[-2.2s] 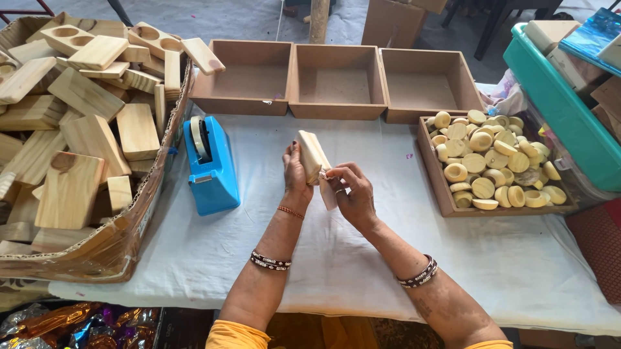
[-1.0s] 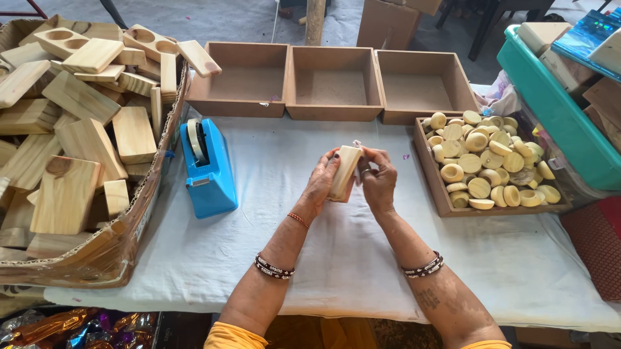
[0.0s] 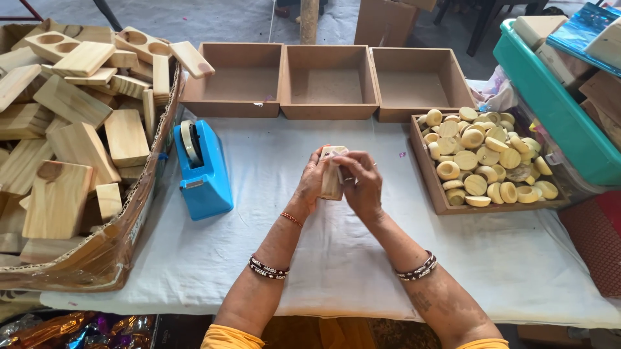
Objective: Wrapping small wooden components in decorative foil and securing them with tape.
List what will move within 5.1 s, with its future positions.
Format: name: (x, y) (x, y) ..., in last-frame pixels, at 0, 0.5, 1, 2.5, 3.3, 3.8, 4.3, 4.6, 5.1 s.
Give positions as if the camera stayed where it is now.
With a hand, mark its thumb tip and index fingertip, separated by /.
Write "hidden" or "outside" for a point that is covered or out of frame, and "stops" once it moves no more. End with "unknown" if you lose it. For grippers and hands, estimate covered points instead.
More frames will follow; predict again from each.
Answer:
wooden box with swivel lid: (333, 173) (341, 178) (309, 157) (335, 158) (341, 174) (335, 175) (317, 158) (341, 162) (336, 156)
small pale piece of sandpaper: (339, 158) (352, 149) (319, 180) (357, 155) (352, 150) (342, 153) (335, 174) (366, 154) (359, 159)
left hand: (326, 155)/(328, 145) (335, 159)/(343, 148) (292, 148)/(301, 143) (320, 147)/(321, 150) (340, 156)/(337, 150) (328, 152)/(336, 151) (306, 143)/(299, 146) (336, 158)/(331, 151) (330, 155)/(324, 153)
right hand: (353, 170)/(342, 155) (362, 161)/(352, 149) (328, 182)/(316, 175) (361, 154)/(355, 144) (360, 158)/(356, 145) (349, 160)/(343, 149) (342, 172)/(336, 158) (369, 154)/(366, 139) (366, 155)/(362, 143)

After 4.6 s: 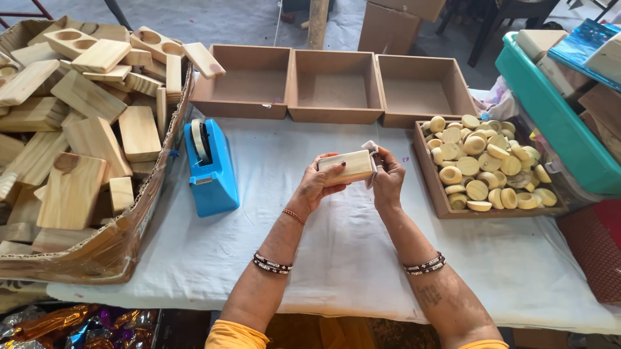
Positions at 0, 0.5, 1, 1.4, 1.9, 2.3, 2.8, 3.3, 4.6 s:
wooden box with swivel lid: (346, 168) (342, 161) (321, 162) (336, 172) (324, 154) (342, 164) (339, 179) (336, 176) (338, 165)
small pale piece of sandpaper: (372, 161) (364, 165) (332, 180) (348, 165) (341, 182) (368, 172) (349, 155) (351, 157) (387, 150)
left hand: (342, 163)/(337, 156) (336, 160)/(329, 157) (307, 146)/(313, 143) (328, 152)/(335, 148) (314, 148)/(302, 149) (336, 159)/(332, 156) (340, 157)/(346, 157) (329, 153)/(340, 157) (319, 149)/(327, 137)
right hand: (375, 161)/(372, 145) (372, 162)/(368, 149) (340, 178)/(333, 168) (357, 168)/(351, 157) (355, 169)/(349, 157) (377, 157)/(374, 158) (362, 169)/(356, 155) (354, 172)/(351, 163) (328, 193)/(338, 153)

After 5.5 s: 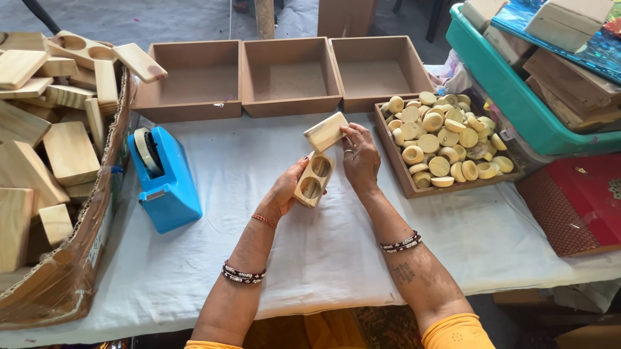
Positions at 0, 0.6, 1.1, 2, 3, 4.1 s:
wooden box with swivel lid: (314, 178) (301, 166) (307, 166) stops
small round wooden cup: hidden hidden (358, 142) (304, 175) stops
left hand: (303, 158)/(319, 158) (285, 151)/(303, 150) (290, 150)/(309, 149) stops
right hand: (345, 141)/(342, 127) (412, 149)/(411, 137) (360, 136)/(361, 127) (350, 141)/(356, 140) (402, 148)/(402, 143) (407, 149)/(408, 141)

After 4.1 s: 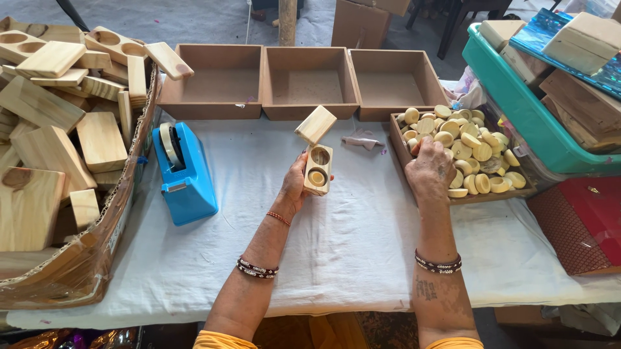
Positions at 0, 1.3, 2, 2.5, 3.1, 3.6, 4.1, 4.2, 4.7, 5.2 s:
wooden box with swivel lid: (318, 169) (324, 170) (316, 166) (325, 175) (327, 176) (327, 181) (303, 158) (300, 158) (310, 163) (315, 170)
small round wooden cup: (316, 177) (322, 179) (316, 174) (324, 183) (325, 185) (322, 190) hidden hidden hidden hidden
small round wooden cup: hidden (376, 149) (370, 195) (350, 147) (332, 163) (336, 170) hidden hidden hidden hidden
left hand: (303, 153)/(320, 151) (310, 154)/(326, 152) (302, 149)/(318, 148) (313, 157)/(330, 156) (317, 157)/(333, 156) (323, 159)/(338, 161) (286, 147)/(292, 137) (283, 145)/(290, 137) (296, 149)/(280, 138) (304, 159)/(297, 152)
right hand: (418, 158)/(419, 150) (385, 145)/(384, 137) (366, 175)/(374, 168) (348, 154)/(349, 142) (346, 157)/(343, 152) (366, 142)/(367, 121) (312, 175)/(320, 164) (309, 176)/(318, 165) (327, 161)/(324, 157) (330, 159)/(334, 156)

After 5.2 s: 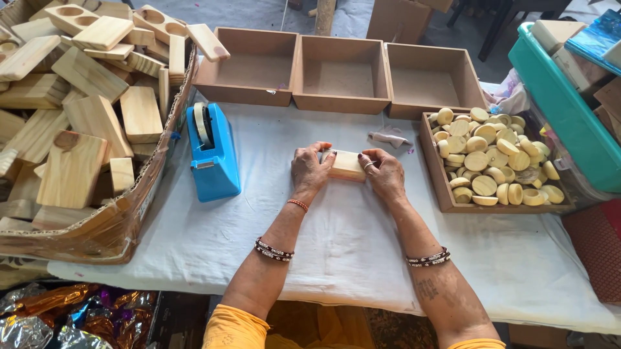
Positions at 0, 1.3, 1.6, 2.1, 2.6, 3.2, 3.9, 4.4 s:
orange and silver foil sheet: hidden outside outside outside (163, 307) (252, 315) (247, 225) (300, 186)
crumpled orange foil sheet: hidden hidden hidden hidden hidden hidden (254, 283) (97, 298)
left hand: (334, 154)/(328, 146) (230, 261)/(238, 251) (98, 320)/(77, 299) (96, 300)/(83, 306) (214, 200)/(210, 194) (281, 247)/(279, 233) (214, 288)/(195, 263) (30, 344)/outside
right hand: (361, 156)/(365, 152) (375, 146)/(372, 143) (373, 148)/(371, 147) (377, 152)/(375, 150) (380, 160)/(376, 157) (287, 240)/(278, 235) (305, 187)/(301, 187) (339, 162)/(334, 160)

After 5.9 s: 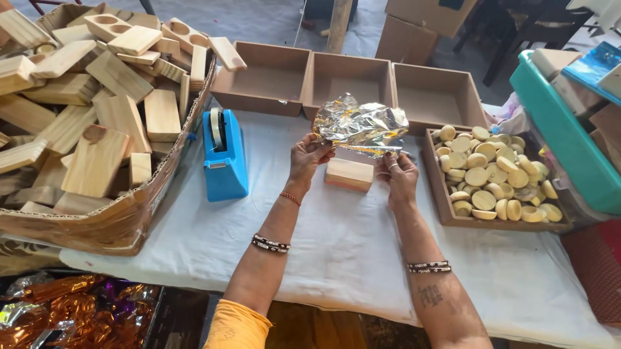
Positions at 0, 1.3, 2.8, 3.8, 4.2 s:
orange and silver foil sheet: (361, 127) (360, 173) (358, 196) (353, 191) (351, 190)
left hand: (330, 141)/(328, 138) (296, 130)/(327, 127) (354, 166)/(350, 155) (342, 151)/(338, 152) (339, 149)/(335, 151)
right hand: (389, 152)/(384, 157) (395, 160)/(400, 151) (365, 174)/(365, 169) (359, 173)/(361, 170) (357, 175)/(361, 173)

